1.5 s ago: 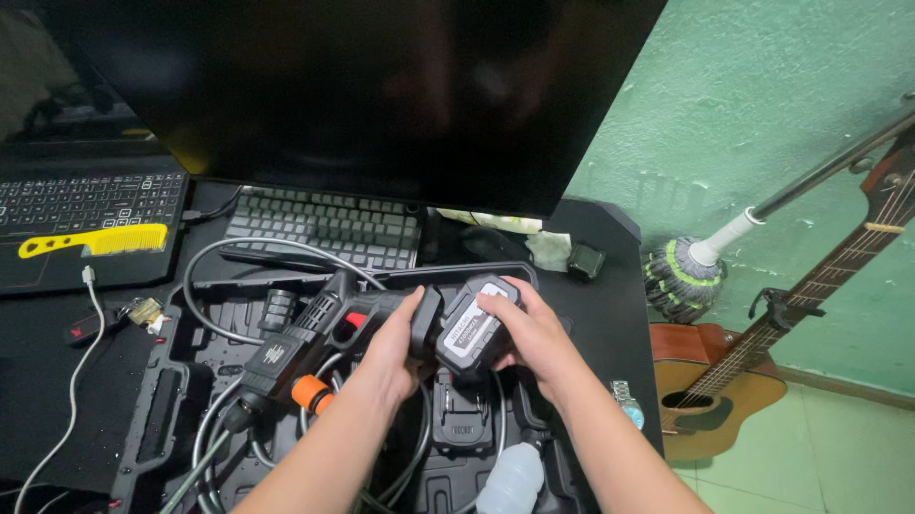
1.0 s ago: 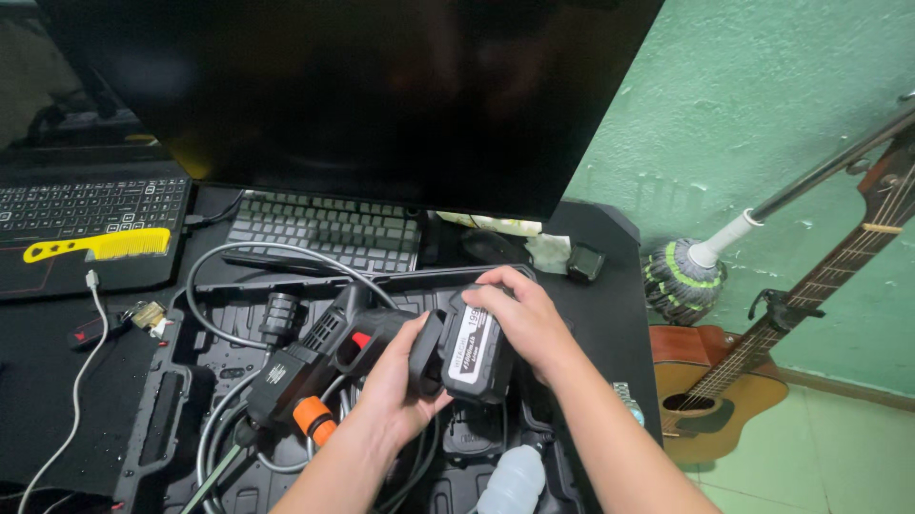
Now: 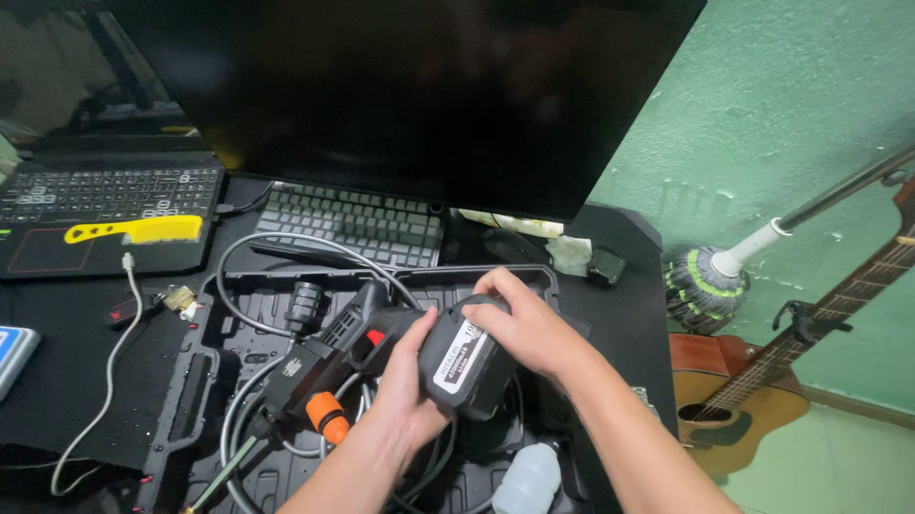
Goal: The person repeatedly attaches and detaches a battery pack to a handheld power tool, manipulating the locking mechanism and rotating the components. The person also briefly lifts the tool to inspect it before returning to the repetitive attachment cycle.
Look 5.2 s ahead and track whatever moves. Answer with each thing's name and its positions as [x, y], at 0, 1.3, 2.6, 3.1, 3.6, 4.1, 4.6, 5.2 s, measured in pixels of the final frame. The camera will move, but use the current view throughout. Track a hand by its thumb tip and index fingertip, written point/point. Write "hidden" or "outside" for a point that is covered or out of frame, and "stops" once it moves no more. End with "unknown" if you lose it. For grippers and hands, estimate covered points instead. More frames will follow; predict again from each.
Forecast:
black cordless pressure washer gun: [337, 340] [345, 332] [289, 333] [238, 393] [267, 376] [297, 303] [348, 319] [345, 330]
black battery pack with white label: [469, 361] [475, 349] [503, 373] [530, 329] [535, 330] [526, 389] [473, 326] [462, 298]
left hand: [432, 312]/[468, 323] [441, 313]/[468, 324] [429, 336]/[443, 314] [451, 348]/[440, 294] [471, 334]/[453, 272] [438, 273]/[477, 305] [442, 274]/[468, 282] [430, 260]/[459, 280]
right hand: [469, 311]/[480, 303] [474, 301]/[490, 296] [492, 318]/[497, 299] [524, 311]/[519, 259] [534, 287]/[514, 247] [552, 285]/[529, 292] [495, 210]/[491, 253] [484, 203]/[482, 238]

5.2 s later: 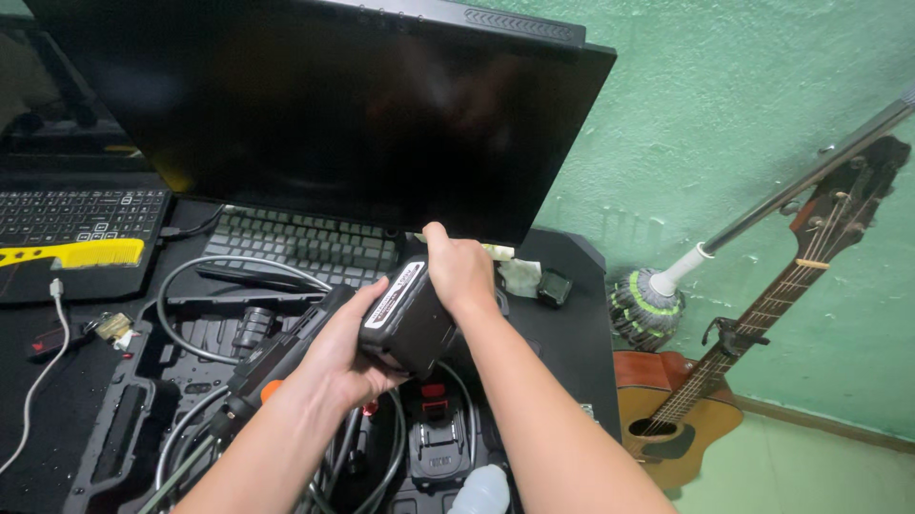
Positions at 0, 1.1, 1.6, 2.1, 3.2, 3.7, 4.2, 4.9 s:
black battery pack with white label: [410, 317] [414, 326] [420, 336] [470, 295] [439, 316] stops
black battery pack with white label: [437, 435] [437, 435] [437, 435] [437, 435] [439, 428] [497, 366] [482, 326] [470, 339]
left hand: [381, 280]/[410, 300] [398, 369]/[372, 338] [409, 402]/[400, 306] [404, 340]/[396, 311] [388, 332]/[389, 304] [395, 321]/[383, 298] [399, 320]/[382, 313] [391, 303]/[416, 320]
right hand: [435, 226]/[435, 260] [443, 254]/[431, 278] [451, 268]/[439, 285] [502, 237]/[491, 259] [427, 418]/[455, 377] [522, 327]/[487, 327] [514, 271]/[477, 285] [474, 279]/[480, 287]

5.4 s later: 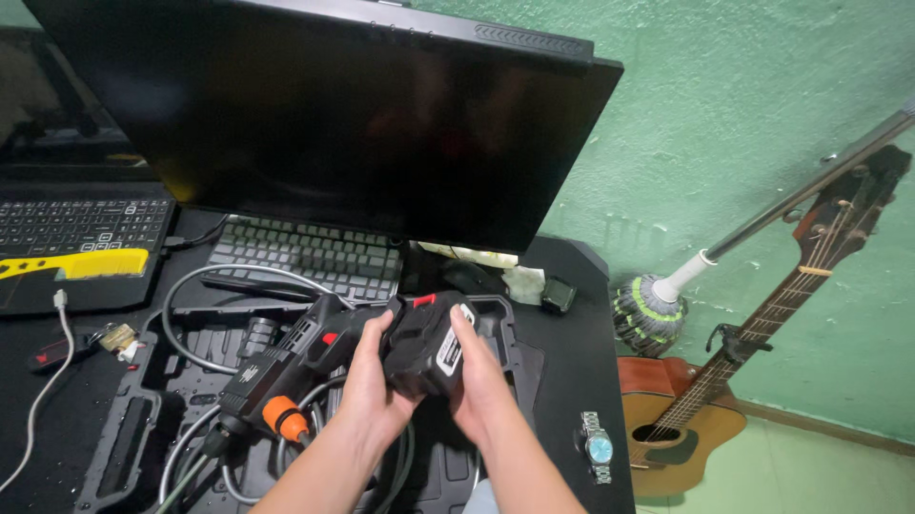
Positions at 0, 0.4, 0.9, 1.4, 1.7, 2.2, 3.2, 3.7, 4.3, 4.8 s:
black cordless pressure washer gun: [297, 347] [299, 347] [302, 345] [296, 361] [300, 359] [301, 363] [298, 375] [305, 365] stops
black battery pack with white label: [429, 344] [452, 337] [445, 320] [438, 335] [438, 348] [435, 367] [438, 390] [451, 391] [440, 405] [437, 408]
left hand: [387, 315]/[417, 317] [398, 327]/[419, 337] [402, 331]/[425, 340] [399, 325]/[418, 333] [401, 331]/[419, 341] [400, 334]/[421, 343] [401, 349]/[419, 358] [408, 359]/[415, 369] [418, 357]/[432, 372] [416, 359]/[427, 377]
right hand: [459, 315]/[441, 311] [468, 294]/[470, 291] [452, 275]/[463, 283] [433, 300]/[453, 294] [433, 314]/[464, 303] [425, 342]/[462, 323] [439, 374]/[475, 342] [463, 389]/[473, 349] [451, 365]/[477, 357] [449, 363]/[464, 361]

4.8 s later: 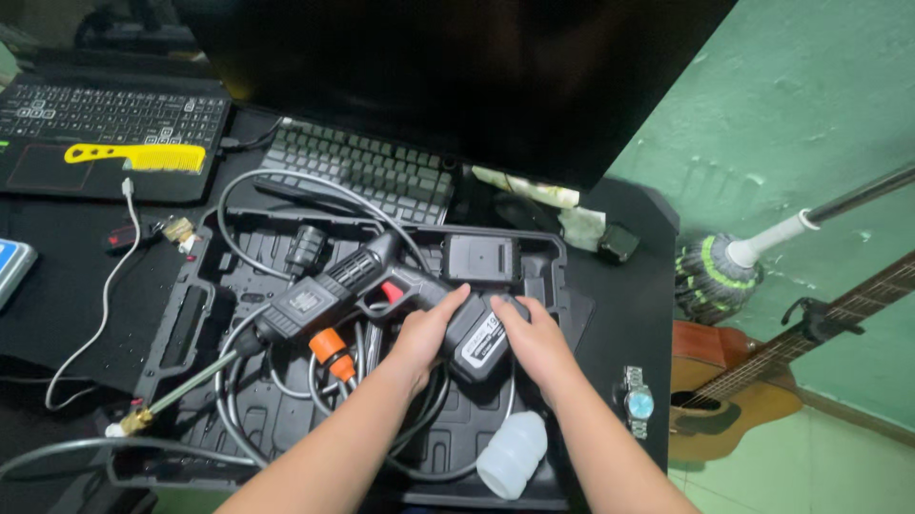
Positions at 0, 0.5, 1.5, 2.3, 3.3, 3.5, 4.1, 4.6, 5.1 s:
black cordless pressure washer gun: [347, 281] [352, 282] [334, 323] [312, 337] [350, 312] [348, 318] [348, 315] [346, 322] [330, 363]
black battery pack with white label: [483, 338] [485, 337] [512, 344] [511, 310] [508, 325] [507, 330] [506, 329] [504, 336] [500, 343]
left hand: [464, 289]/[471, 309] [465, 290]/[472, 310] [486, 353]/[477, 309] [472, 310]/[470, 310] [484, 315]/[478, 320] [481, 320]/[479, 323] [480, 321]/[473, 324] [477, 326]/[463, 325] [474, 349]/[443, 318]
right hand: [498, 297]/[511, 298] [499, 300]/[509, 302] [514, 311]/[500, 316] [513, 300]/[503, 291] [512, 317]/[502, 322] [508, 322]/[499, 326] [510, 328]/[499, 327] [507, 330]/[497, 329] [505, 343]/[498, 331]

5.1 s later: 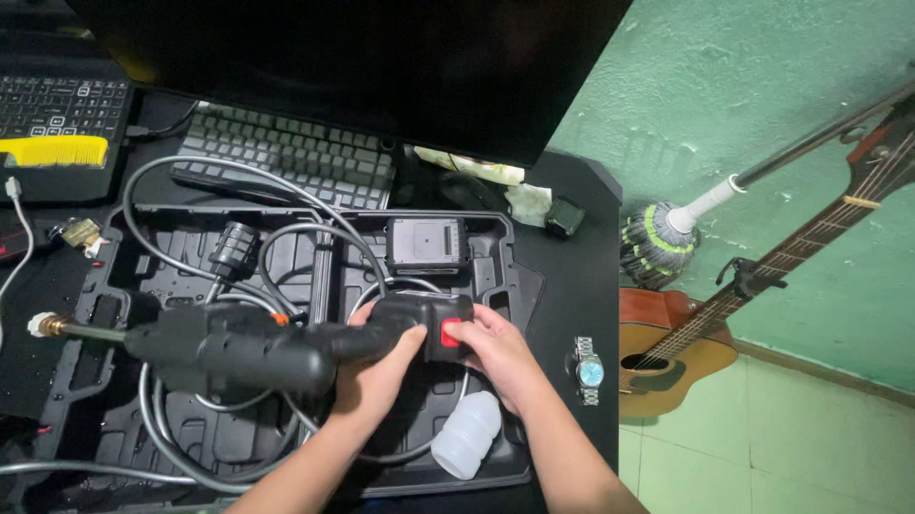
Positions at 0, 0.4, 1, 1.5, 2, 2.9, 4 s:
black cordless pressure washer gun: [265, 360] [265, 409] [239, 417] [231, 411] [266, 420] [275, 431] [551, 371]
black battery pack with white label: [446, 326] [430, 313] [419, 318] [417, 319] [418, 317] [429, 323] [431, 356]
left hand: [419, 333]/[387, 304] [410, 379]/[402, 365] [389, 325]/[369, 295] [376, 358]/[354, 327] [142, 315]/[70, 312] outside [804, 273]/[824, 194]
right hand: [451, 326]/[444, 314] [449, 347]/[449, 299] [438, 365]/[445, 313] [439, 365]/[453, 304] [439, 361]/[446, 310] [431, 374]/[464, 296] [432, 373]/[479, 338]

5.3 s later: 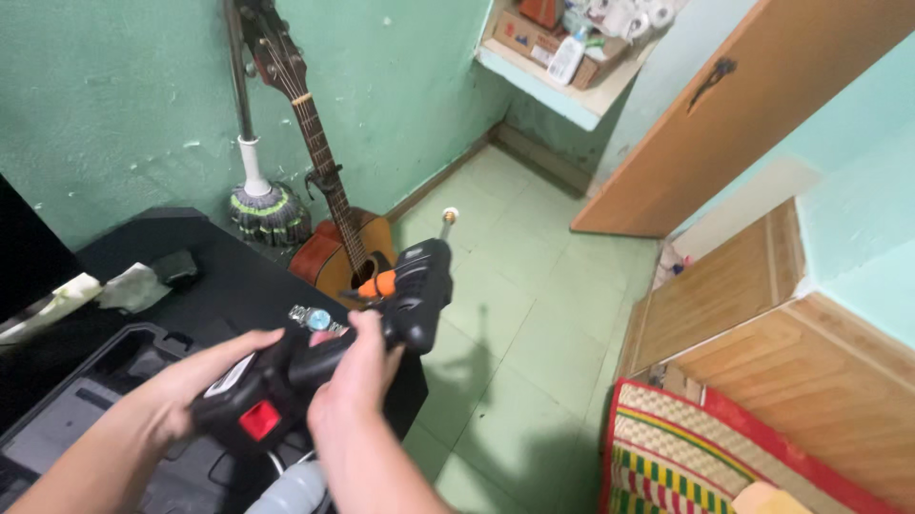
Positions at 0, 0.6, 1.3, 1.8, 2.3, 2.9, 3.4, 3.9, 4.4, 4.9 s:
black cordless pressure washer gun: [412, 307] [495, 363] [510, 364] [518, 396] [512, 400] [480, 384] [446, 349] [310, 321] [126, 455] outside
black battery pack with white label: [246, 401] [333, 408] [355, 398] [371, 400] [376, 401] [341, 402] [306, 478] outside [351, 479] [309, 494]
left hand: [276, 334]/[286, 369] [368, 357]/[371, 383] [391, 351]/[386, 356] [412, 359]/[399, 355] [413, 358]/[391, 358] [377, 369]/[367, 356] [335, 458]/[289, 419] outside outside [133, 485]/[85, 499]
right hand: [359, 314]/[379, 306] [449, 360]/[456, 363] [468, 357]/[462, 365] [483, 381]/[471, 385] [483, 384]/[468, 388] [454, 380]/[419, 383] [430, 367]/[395, 394] [319, 361]/[322, 393] [171, 475]/[213, 475] outside

